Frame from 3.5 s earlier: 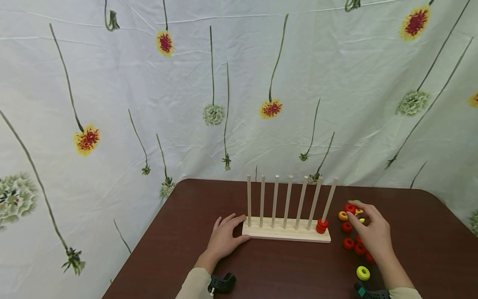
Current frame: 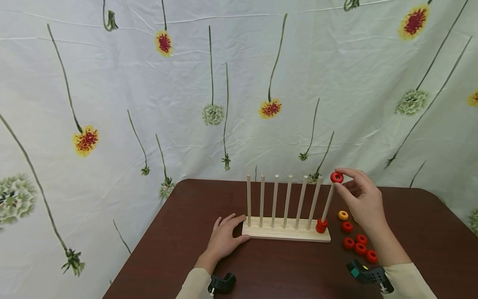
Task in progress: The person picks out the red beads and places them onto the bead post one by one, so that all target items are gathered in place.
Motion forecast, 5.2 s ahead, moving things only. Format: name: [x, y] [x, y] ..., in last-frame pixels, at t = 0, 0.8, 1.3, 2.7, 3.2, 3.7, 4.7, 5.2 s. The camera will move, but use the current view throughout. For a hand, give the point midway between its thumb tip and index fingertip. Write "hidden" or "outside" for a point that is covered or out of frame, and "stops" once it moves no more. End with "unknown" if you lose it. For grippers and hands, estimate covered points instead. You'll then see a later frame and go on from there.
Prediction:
red ring bead: [337, 178] [336, 177] [334, 182] [332, 192] [330, 200] [328, 207] [325, 215] [323, 218]
right hand: [325, 176] [325, 175] [322, 181] [321, 191] [317, 199] [316, 206] [313, 214] [312, 216]

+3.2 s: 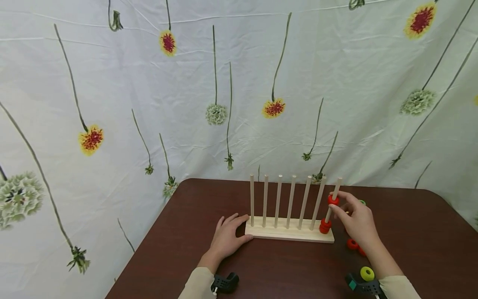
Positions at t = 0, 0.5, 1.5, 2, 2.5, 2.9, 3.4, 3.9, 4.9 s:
red ring bead: [334, 200] [331, 207] [328, 216] stops
right hand: [321, 199] [319, 206] [317, 214] [315, 217] [315, 217] [315, 217] [320, 219] [332, 220] [338, 224]

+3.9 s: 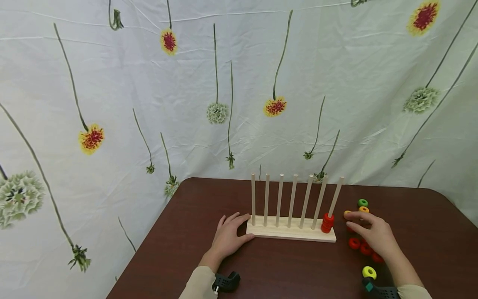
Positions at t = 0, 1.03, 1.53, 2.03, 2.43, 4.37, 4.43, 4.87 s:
red ring bead: [351, 228] [351, 228] [351, 228] [352, 225] [352, 224] [349, 213] stops
right hand: [334, 219] [340, 223] [339, 225] [339, 223] [339, 222] [335, 212] [335, 211] [333, 209]

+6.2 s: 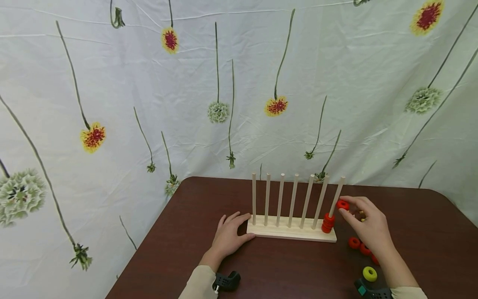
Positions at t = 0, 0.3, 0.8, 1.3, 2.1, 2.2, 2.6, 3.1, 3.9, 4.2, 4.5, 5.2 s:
red ring bead: [343, 205] [343, 203] [345, 196] [347, 189] [348, 180] [348, 179] [344, 175] [343, 177] [343, 179] [343, 179] [342, 179] [341, 185]
right hand: [329, 203] [329, 202] [331, 195] [333, 187] [335, 178] [335, 178] [332, 174] [331, 174] [330, 177] [329, 177] [329, 177] [329, 183]

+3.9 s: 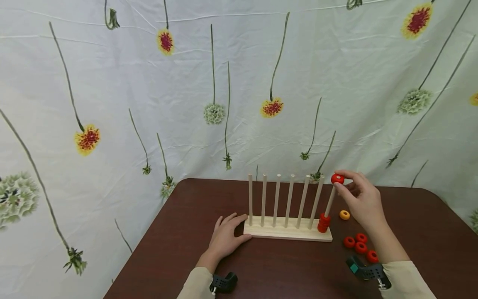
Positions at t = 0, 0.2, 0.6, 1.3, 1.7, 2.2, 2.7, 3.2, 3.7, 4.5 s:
red ring bead: [338, 179] [338, 179] [337, 179] [336, 185] [335, 188] [334, 191] [332, 196] [330, 203] [327, 211] [326, 213]
right hand: [325, 178] [325, 178] [324, 177] [324, 183] [323, 187] [322, 190] [321, 195] [319, 202] [317, 210] [315, 213]

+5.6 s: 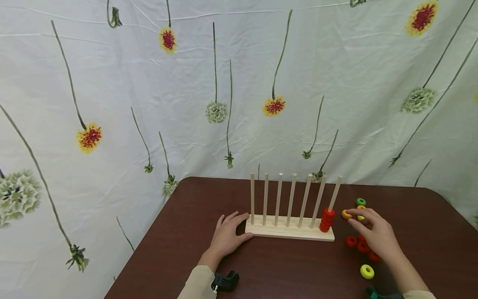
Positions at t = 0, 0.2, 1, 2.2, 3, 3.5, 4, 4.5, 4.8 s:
red ring bead: [361, 238] [361, 238] [361, 238] [361, 238] [360, 235] [359, 227] [357, 216] [352, 206] [352, 199]
right hand: [337, 215] [341, 218] [349, 228] [348, 233] [346, 230] [348, 225] [347, 214] [342, 206] [339, 200]

